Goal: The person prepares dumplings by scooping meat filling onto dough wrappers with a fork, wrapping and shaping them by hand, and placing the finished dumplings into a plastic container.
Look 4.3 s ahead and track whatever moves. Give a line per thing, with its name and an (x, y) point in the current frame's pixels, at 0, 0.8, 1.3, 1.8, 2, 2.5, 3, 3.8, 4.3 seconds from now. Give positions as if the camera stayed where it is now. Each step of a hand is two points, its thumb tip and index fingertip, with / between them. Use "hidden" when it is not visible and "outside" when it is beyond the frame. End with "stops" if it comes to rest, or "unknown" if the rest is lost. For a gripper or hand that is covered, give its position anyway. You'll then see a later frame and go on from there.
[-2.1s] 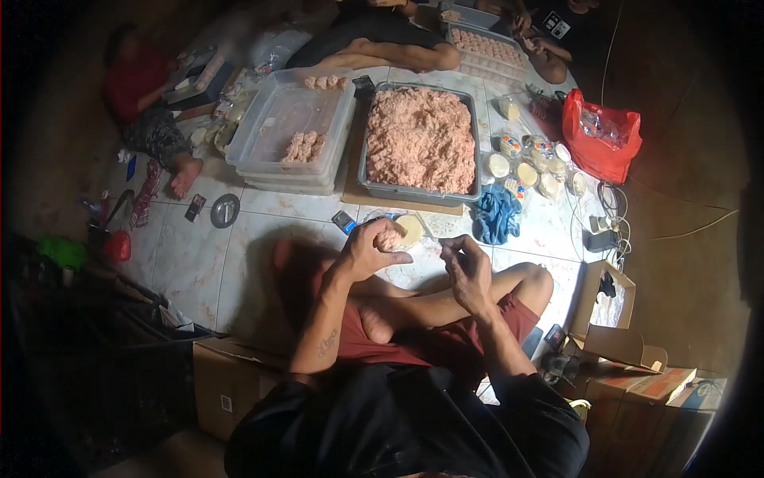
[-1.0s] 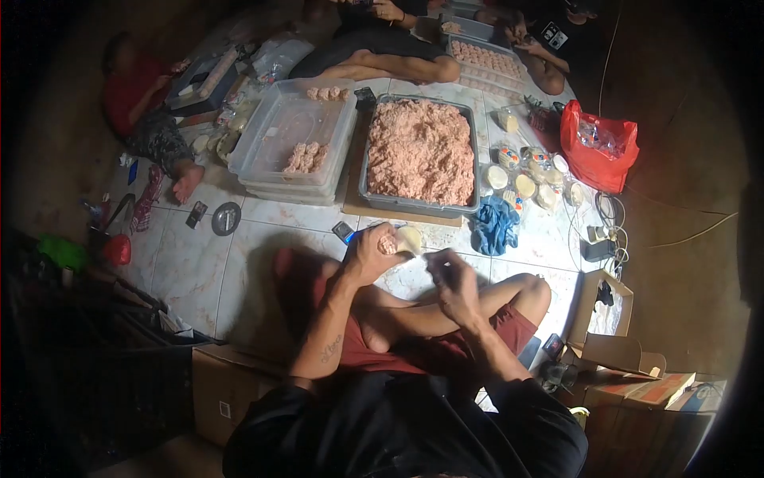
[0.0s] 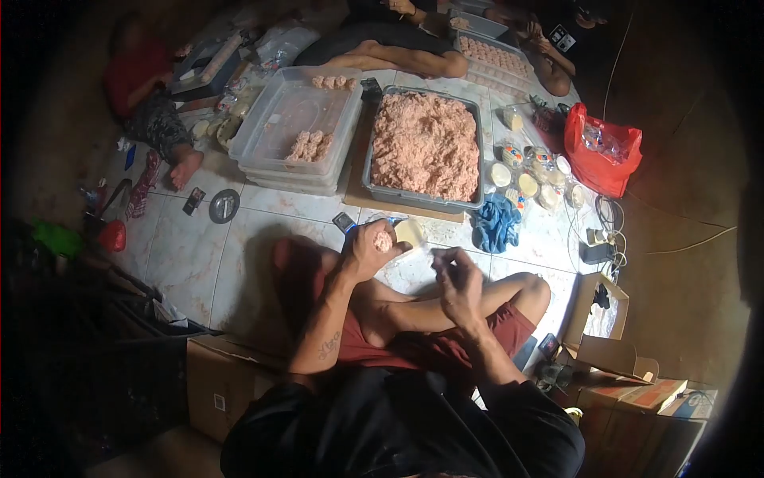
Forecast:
metal fork: (431, 253) (438, 243) (479, 226) (474, 225) (476, 225) (474, 227) (471, 226) (476, 148) hidden
meat-filled dumpling: (383, 241) (359, 227) (334, 211) (343, 218) stops
left hand: (407, 252)/(392, 240) (378, 236)/(365, 221) (348, 214)/(336, 200) (353, 225)/(346, 211) (355, 221)/(342, 205) (326, 195)/(321, 204) (346, 199)/(342, 208) (409, 231)/(399, 224) (412, 228)/(404, 224)
right hand: (435, 267)/(436, 263) (440, 246)/(440, 247) (483, 236)/(482, 236) (478, 235)/(478, 234) (479, 236)/(480, 235) (478, 236)/(479, 235) (475, 233)/(474, 232) (474, 147)/(478, 147) (451, 148)/(452, 149)

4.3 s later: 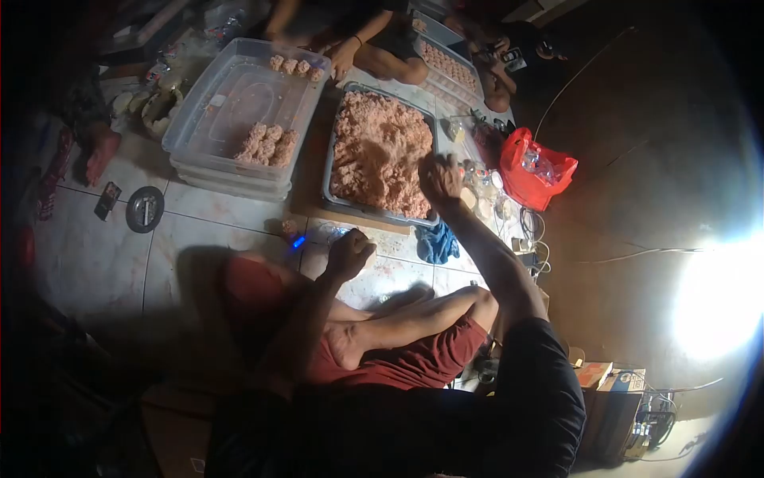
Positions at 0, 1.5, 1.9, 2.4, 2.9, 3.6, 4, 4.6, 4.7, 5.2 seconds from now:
metal fork: hidden (437, 195) (439, 194) (411, 202) (439, 178) (421, 184) (427, 179) (437, 171) (442, 178) (438, 211)
round dumpling wrapper with filling: hidden hidden hidden hidden hidden hidden (363, 246) (369, 258) (373, 246) (398, 215)
left hand: (373, 245)/(362, 240) (371, 247)/(359, 242) (369, 254)/(358, 245) (370, 255)/(360, 244) (370, 256)/(361, 246) (372, 260)/(362, 248) (370, 263)/(361, 248) (376, 252)/(371, 248) (377, 239)/(377, 238) (354, 186)/(401, 186)
right hand: (422, 167)/(421, 167) (446, 198)/(448, 198) (451, 195)/(453, 196) (425, 201)/(425, 204) (454, 184)/(449, 188) (425, 188)/(425, 189) (423, 182)/(420, 181) (452, 175)/(448, 171) (460, 182)/(455, 176) (453, 220)/(449, 213)

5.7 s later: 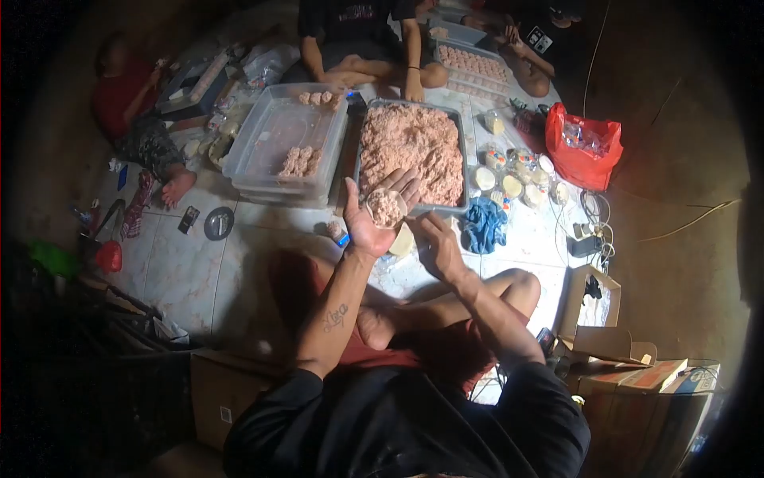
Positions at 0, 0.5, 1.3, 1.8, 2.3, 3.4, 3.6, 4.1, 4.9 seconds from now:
metal fork: (406, 219) (418, 235) (418, 249) (402, 253) (405, 258) (432, 240) (425, 253) (434, 248) (424, 261)
round dumpling wrapper with filling: (386, 208) (385, 237) (386, 250) (384, 238) (381, 247) (402, 253) (394, 231) (397, 236) (392, 231)
left hand: (347, 177)/(402, 169) (356, 199)/(411, 204) (361, 210)/(417, 227) (347, 216)/(397, 210) (355, 216)/(404, 227) (412, 264)/(419, 247) (419, 241)/(414, 236) (418, 249)/(399, 232) (416, 253)/(402, 224)
right hand: (422, 229)/(412, 216) (441, 243)/(429, 232) (444, 249)/(428, 242) (420, 262)/(416, 261) (422, 263)/(416, 259) (425, 237)/(427, 234) (431, 262)/(423, 263) (442, 257)/(435, 253) (427, 275)/(414, 273)

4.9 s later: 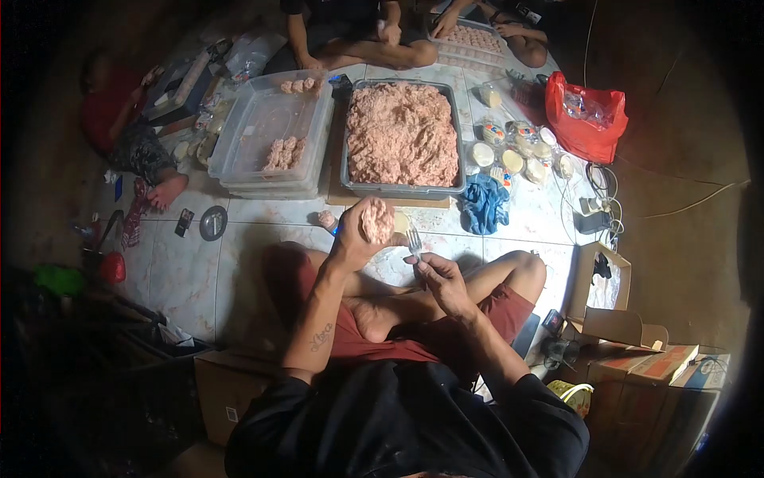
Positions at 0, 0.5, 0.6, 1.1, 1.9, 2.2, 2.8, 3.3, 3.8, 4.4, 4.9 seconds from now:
metal fork: (417, 250) (430, 250) (426, 252) (423, 240) (418, 240) (449, 234) (416, 248) (416, 247) (421, 252) (462, 247) (430, 248)
round dumpling wrapper with filling: (377, 221) (386, 224) (392, 232) (390, 221) (398, 232) (391, 230) (394, 235) (400, 236) (400, 240) (391, 238) (390, 233)
left hand: (405, 243)/(388, 213) (411, 243)/(392, 218) (417, 252)/(399, 217) (419, 243)/(401, 211) (417, 244)/(406, 223) (420, 247)/(402, 224) (420, 253)/(409, 224) (418, 255)/(410, 232) (420, 246)/(405, 233) (417, 254)/(405, 239) (414, 248)/(400, 232)
right hand: (420, 264)/(407, 263) (432, 263)/(423, 259) (429, 267)/(418, 266) (431, 258)/(426, 253) (442, 256)/(440, 246) (457, 248)/(458, 240) (441, 263)/(438, 262) (439, 258)/(436, 255) (444, 268)/(440, 262) (457, 254)/(459, 251) (439, 253)/(440, 253)

